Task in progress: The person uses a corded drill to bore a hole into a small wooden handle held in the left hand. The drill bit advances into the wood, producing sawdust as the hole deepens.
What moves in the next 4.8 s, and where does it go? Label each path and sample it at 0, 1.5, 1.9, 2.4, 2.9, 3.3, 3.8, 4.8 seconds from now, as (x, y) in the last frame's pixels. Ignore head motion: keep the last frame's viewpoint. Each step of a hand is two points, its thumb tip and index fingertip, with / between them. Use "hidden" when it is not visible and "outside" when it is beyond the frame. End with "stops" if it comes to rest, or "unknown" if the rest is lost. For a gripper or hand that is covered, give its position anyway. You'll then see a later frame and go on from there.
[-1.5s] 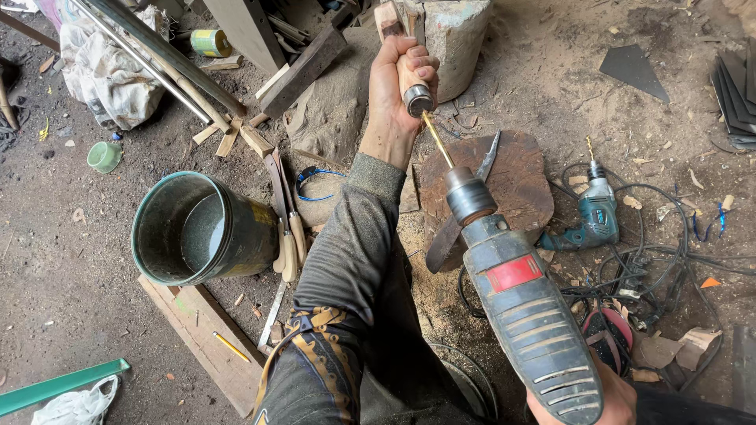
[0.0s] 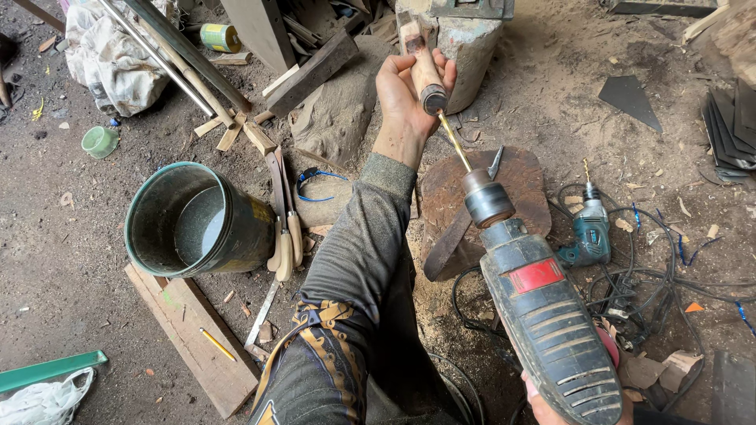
large gray corded drill with red label: (541, 292) (540, 289) (535, 285) (551, 277) (541, 279) (543, 273) (574, 280) (533, 276)
wooden handle with metal ferrule: (423, 66) (421, 69) (429, 68) (470, 61) (486, 57) (487, 55) (460, 49) (481, 59)
left hand: (411, 58)/(429, 50) (425, 35)/(425, 47) (432, 36)/(430, 45) (479, 23)/(474, 37) (502, 26)/(503, 20) (484, 20)/(483, 23) (461, 15)/(464, 25) (491, 20)/(481, 18)
right hand: (532, 363)/(552, 332) (534, 363)/(553, 339) (532, 367)/(550, 343) (529, 374)/(548, 357) (537, 368)/(563, 333) (532, 366)/(548, 346) (547, 380)/(563, 354) (528, 369)/(556, 340)

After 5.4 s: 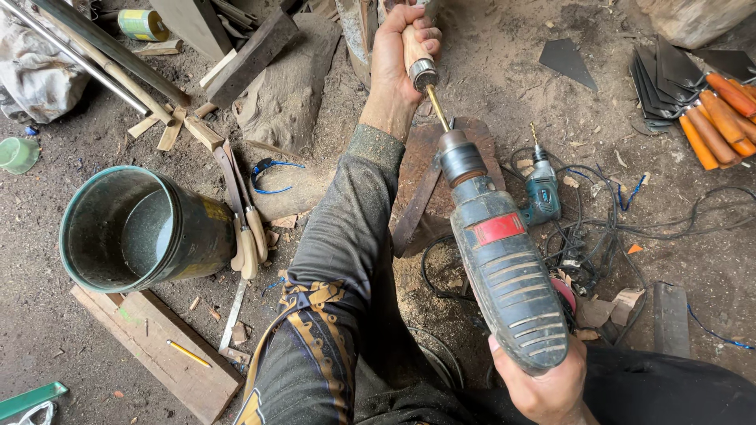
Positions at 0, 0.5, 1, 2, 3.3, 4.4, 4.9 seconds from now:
large gray corded drill with red label: (500, 246) (498, 244) (496, 235) (505, 247) (506, 244) (491, 239) (483, 238)
left hand: (418, 4)/(414, 8) (421, 8)/(415, 11) (421, 11)/(418, 13) (412, 10)/(413, 7) (407, 9)/(406, 3) (424, 25)/(420, 17) (423, 27)/(421, 15)
right hand: (497, 341)/(503, 321) (497, 338)/(503, 317) (500, 331)/(509, 312) (499, 341)/(516, 310) (505, 346)/(511, 321) (496, 331)/(509, 305) (489, 329)/(501, 303)

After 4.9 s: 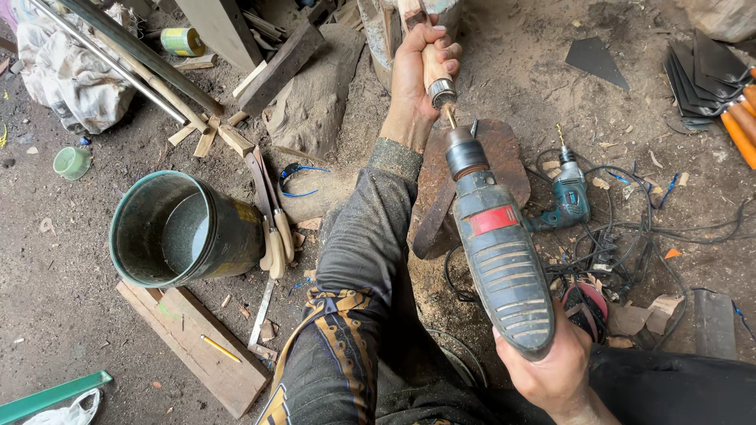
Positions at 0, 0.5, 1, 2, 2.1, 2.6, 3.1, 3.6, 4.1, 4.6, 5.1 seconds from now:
large gray corded drill with red label: (496, 236) (496, 238) (498, 240) (501, 248) (499, 247) (512, 232) (498, 241) (494, 229) (495, 232) (494, 238) (494, 240)
wooden handle with metal ferrule: (429, 56) (425, 52) (423, 50) (392, 50) (392, 52) (411, 64) (417, 64) (416, 66) (412, 60) (413, 55) (410, 52)
left hand: (437, 28)/(435, 17) (431, 26)/(430, 13) (429, 21)/(427, 4) (399, 22)/(397, 24) (399, 21)/(398, 18) (418, 36)/(416, 29) (426, 40)/(423, 43) (424, 41)/(420, 37) (420, 35)/(417, 25) (421, 32)/(416, 24) (417, 28)/(411, 13)
right hand: (501, 328)/(513, 302) (500, 333)/(512, 305) (504, 333)/(516, 305) (510, 342)/(515, 322) (508, 341)/(513, 320) (506, 333)/(511, 313) (499, 335)/(501, 322) (494, 325)/(498, 312) (492, 331)/(498, 315) (495, 336)/(503, 319) (497, 340)/(504, 315)

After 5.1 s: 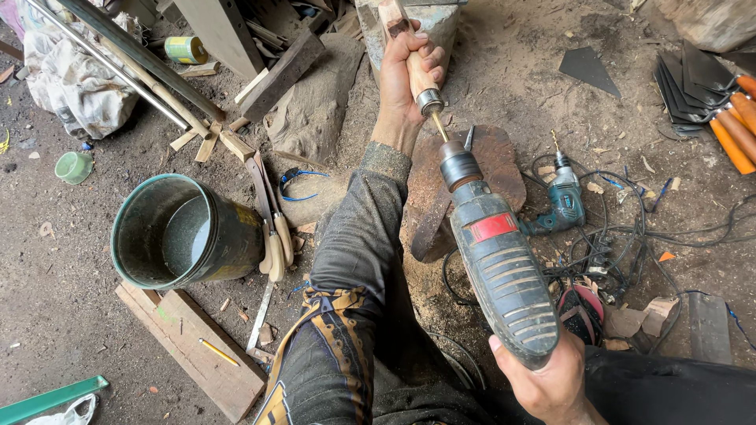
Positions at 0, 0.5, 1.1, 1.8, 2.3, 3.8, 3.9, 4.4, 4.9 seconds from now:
large gray corded drill with red label: (496, 243) (509, 238) (513, 243) (508, 255) (506, 255) (499, 264) (497, 266) (503, 263) (502, 262)
wooden handle with metal ferrule: (413, 61) (404, 74) (389, 66) stops
left hand: (420, 39)/(415, 24) (409, 51)/(402, 53) (397, 43)/(394, 41) (351, 31)/(384, 34) (351, 29)/(384, 34) (347, 28)/(386, 30) (349, 20)/(386, 28) (338, 24)/(380, 27) (348, 19)/(388, 21)
right hand: (499, 341)/(506, 317) (507, 338)/(507, 322) (518, 351)/(518, 324) (511, 353)/(519, 330) (509, 352)/(519, 324) (510, 354)/(521, 318) (514, 360)/(524, 323) (513, 357)/(520, 331) (514, 357)/(520, 331)

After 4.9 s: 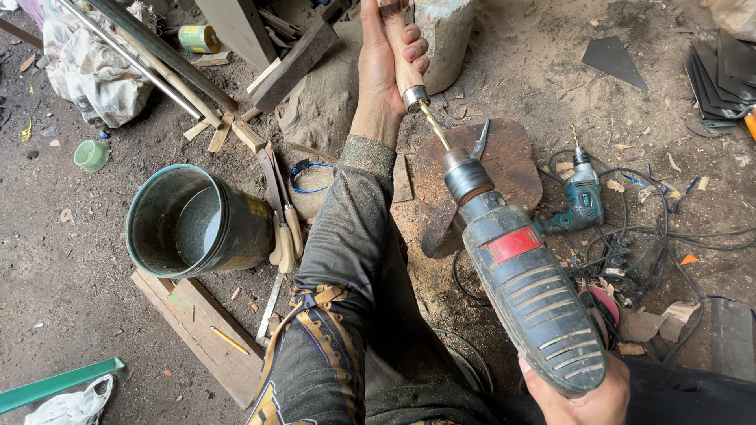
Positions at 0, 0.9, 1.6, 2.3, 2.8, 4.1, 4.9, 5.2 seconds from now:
large gray corded drill with red label: (517, 261) (493, 265) (507, 244) (511, 248) (507, 244) (508, 245) (500, 248) (499, 248)
wooden handle with metal ferrule: (402, 53) (426, 64) (425, 58) (421, 55) (423, 64) stops
left hand: (363, 5)/(405, 6) (407, 6)/(431, 27) (398, 8)/(432, 17) (422, 12)/(423, 15) (435, 40)/(429, 38) (430, 41)/(421, 39) (430, 44)/(425, 47) (429, 43)/(421, 48)
right hand: (527, 360)/(535, 333) (520, 358)/(539, 327) (523, 344)/(534, 311) (526, 348)/(536, 317) (525, 345)/(537, 310) (526, 347)/(540, 308) (518, 347)/(536, 309) (518, 346)/(537, 306)

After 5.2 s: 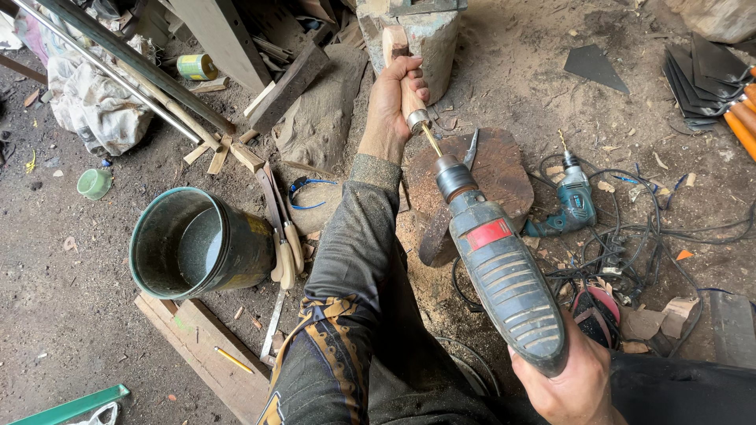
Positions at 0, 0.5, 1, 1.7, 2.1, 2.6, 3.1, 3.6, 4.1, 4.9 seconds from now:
large gray corded drill with red label: (491, 249) (524, 256) (505, 258) (501, 251) (499, 252) (493, 255) (496, 254) (496, 258) (496, 261) (494, 250)
wooden handle with metal ferrule: (406, 79) (380, 80) (384, 79) (393, 79) (394, 79) (394, 82) (392, 81) (396, 86) (396, 84) (400, 90)
left hand: (415, 58)/(407, 63) (383, 56)/(382, 62) (390, 51)/(385, 64) (402, 54)/(394, 61) (404, 57)/(396, 63) (404, 59)/(396, 65) (401, 57)/(395, 65) (406, 62)/(398, 70) (403, 58)/(402, 63) (409, 65)/(403, 72)
right hand: (515, 345)/(531, 304) (530, 354)/(542, 325) (520, 354)/(526, 325) (517, 348)/(524, 320) (516, 349)/(523, 319) (516, 350)/(523, 314) stops

